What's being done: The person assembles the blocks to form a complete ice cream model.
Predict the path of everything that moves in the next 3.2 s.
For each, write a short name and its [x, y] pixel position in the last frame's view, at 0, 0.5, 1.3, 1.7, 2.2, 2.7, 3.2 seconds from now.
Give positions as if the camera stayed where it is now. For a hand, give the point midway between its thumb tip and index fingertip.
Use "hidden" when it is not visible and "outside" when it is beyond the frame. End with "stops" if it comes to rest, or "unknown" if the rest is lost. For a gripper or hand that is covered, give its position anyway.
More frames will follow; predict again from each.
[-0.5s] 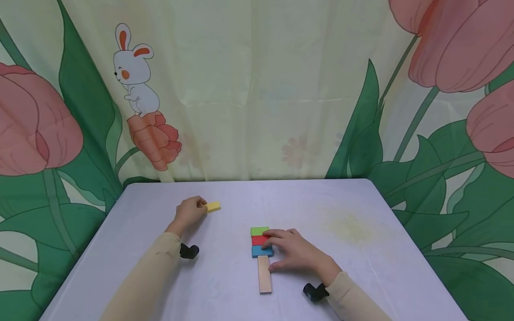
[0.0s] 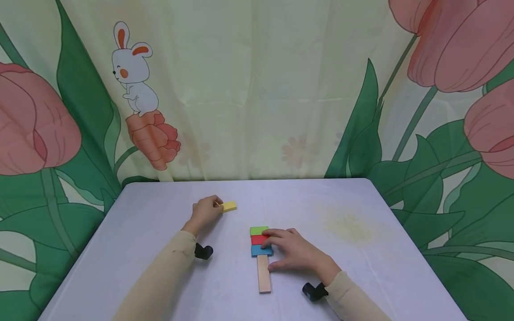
yellow rectangular block: [229, 206] [243, 208] [256, 212] [255, 212] [255, 212] [256, 215] [258, 220]
left hand: [224, 207] [239, 208] [252, 211] [244, 210] [248, 216] [248, 217] [249, 223]
right hand: [266, 261] [266, 261] [266, 261] [268, 234] [273, 219] [271, 221] [274, 225]

